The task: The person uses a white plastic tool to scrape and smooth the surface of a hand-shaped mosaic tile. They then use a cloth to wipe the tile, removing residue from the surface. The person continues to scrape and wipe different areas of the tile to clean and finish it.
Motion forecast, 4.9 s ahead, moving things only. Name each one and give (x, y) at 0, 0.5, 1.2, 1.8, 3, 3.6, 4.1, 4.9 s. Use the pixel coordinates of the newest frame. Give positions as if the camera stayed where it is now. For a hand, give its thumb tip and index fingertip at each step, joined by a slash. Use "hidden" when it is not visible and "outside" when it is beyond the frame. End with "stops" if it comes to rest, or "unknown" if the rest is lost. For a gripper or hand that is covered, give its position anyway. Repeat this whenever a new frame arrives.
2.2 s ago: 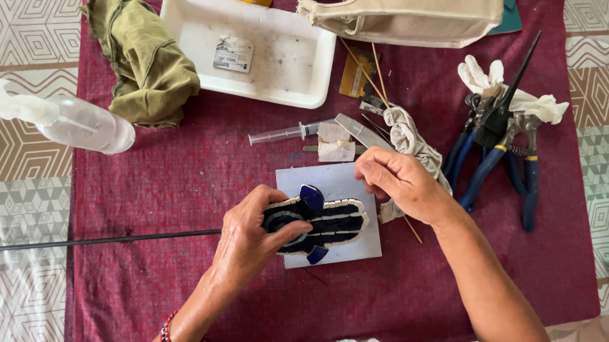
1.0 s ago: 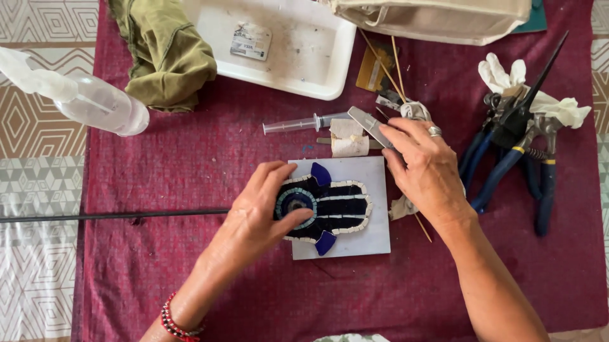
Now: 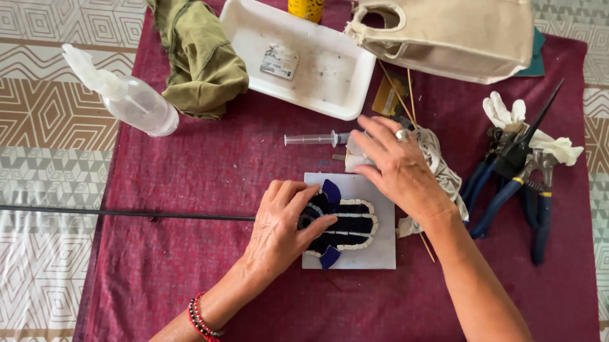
large grey nail file: (381, 126) (388, 115) (392, 134) (400, 143) stops
folded white sandpaper piece: (357, 152) (369, 136) (370, 135) (388, 136) (374, 208) stops
clear plastic syringe: (322, 139) (323, 124) (328, 139) stops
left hand: (333, 217)/(318, 185) (333, 217)/(318, 188) (330, 215)/(318, 191) (329, 218)/(319, 193) (345, 228)/(320, 200) (346, 232)/(320, 205) stops
right hand: (355, 165)/(351, 136) (373, 166)/(367, 145) (386, 159)/(374, 163) (394, 136)/(399, 128) (392, 218)/(384, 216) (390, 205)/(376, 209) (388, 218)/(375, 213) (384, 217)/(377, 214)

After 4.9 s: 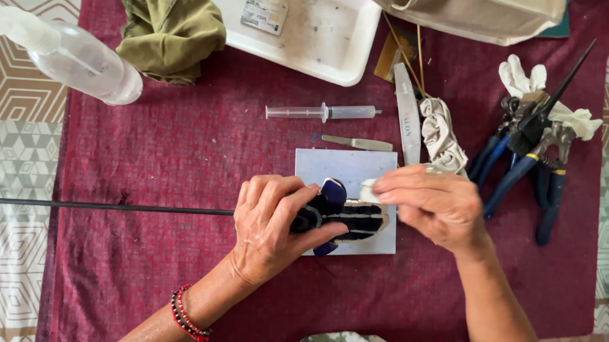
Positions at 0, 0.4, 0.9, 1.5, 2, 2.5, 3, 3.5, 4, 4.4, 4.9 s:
folded white sandpaper piece: (370, 192) (377, 190) (358, 194) (390, 185) (363, 194) (355, 193) (354, 194) (364, 193) (371, 192) (382, 193) (381, 192)
left hand: (346, 222)/(313, 188) (346, 222)/(313, 188) (345, 222)/(313, 187) (346, 223)/(313, 189) (344, 223)/(314, 190) (346, 223)/(312, 188) (347, 224)/(312, 189) (345, 223)/(312, 189) (344, 228)/(313, 189) (343, 240)/(313, 190) (343, 249)/(312, 191)
right hand: (389, 204)/(380, 200) (403, 200)/(387, 191) (385, 200)/(366, 203) (418, 198)/(405, 196) (390, 212)/(370, 205) (382, 210)/(361, 209) (383, 209)/(359, 209) (395, 217)/(371, 208) (394, 211)/(378, 209) (408, 218)/(390, 208) (408, 224)/(387, 210)

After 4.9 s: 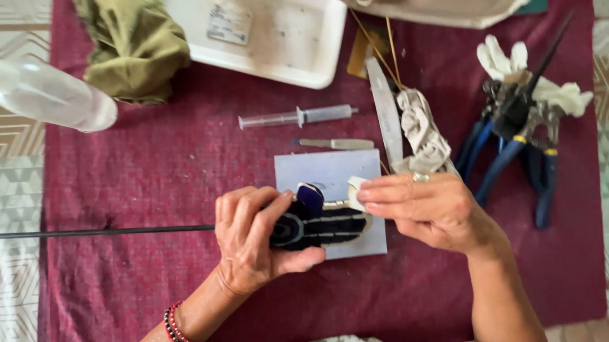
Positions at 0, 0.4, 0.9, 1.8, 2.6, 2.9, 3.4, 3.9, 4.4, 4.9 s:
folded white sandpaper piece: (357, 193) (345, 194) (342, 195) (354, 194) (357, 196) (354, 194) (355, 193) (353, 193) (353, 191) (356, 189)
right hand: (386, 223)/(365, 210) (376, 222)/(353, 211) (369, 224)/(348, 215) (376, 212)/(361, 210) (384, 226)/(364, 210) (378, 222)/(361, 210) (377, 218)/(360, 210) (377, 214)/(360, 207) (379, 212)/(362, 205) (380, 212)/(365, 204)

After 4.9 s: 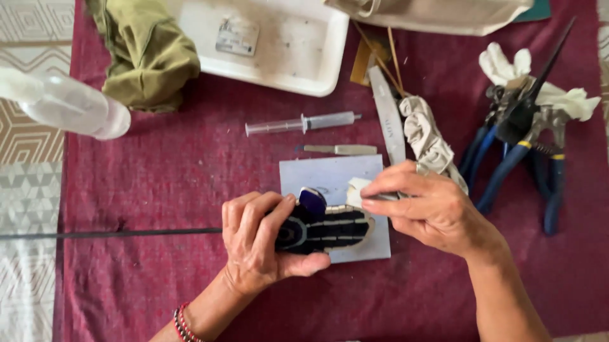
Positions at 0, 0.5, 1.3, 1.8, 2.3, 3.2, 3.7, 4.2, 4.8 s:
hand-shaped mosaic tile on a black rod: (316, 229) (314, 229) (317, 230) (315, 231) (318, 231) (313, 234) (313, 234) (313, 233) (309, 218)
folded white sandpaper piece: (357, 192) (359, 194) (367, 196) (368, 197) (369, 199) hidden hidden (411, 204) (418, 191)
left hand: (326, 262)/(291, 201) (325, 262)/(289, 202) (326, 263)/(292, 203) (325, 264)/(291, 203) (325, 264)/(292, 203) (326, 268)/(291, 206) (327, 269)/(292, 207) (324, 269)/(291, 205) (316, 220)/(290, 171)
right hand: (381, 215)/(366, 207) (382, 214)/(367, 208) (389, 216)/(374, 208) (396, 226)/(373, 209) (390, 221)/(375, 211) (347, 218)/(346, 203) (349, 209)/(347, 206) (375, 193)/(378, 195) (423, 185)/(432, 175)

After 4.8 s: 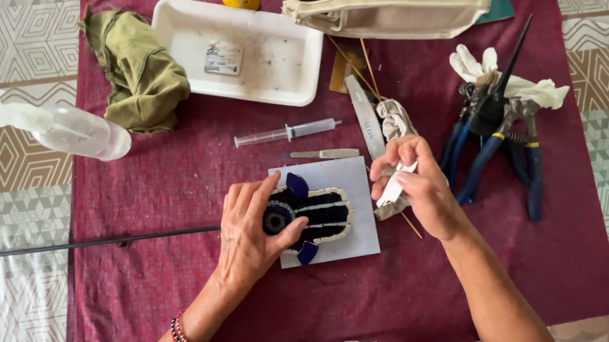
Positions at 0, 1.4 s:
folded white sandpaper piece: (396, 184) (383, 165)
left hand: (305, 219)/(277, 176) (343, 229)/(331, 184)
right hand: (400, 178)/(407, 168) (382, 171)/(376, 152)

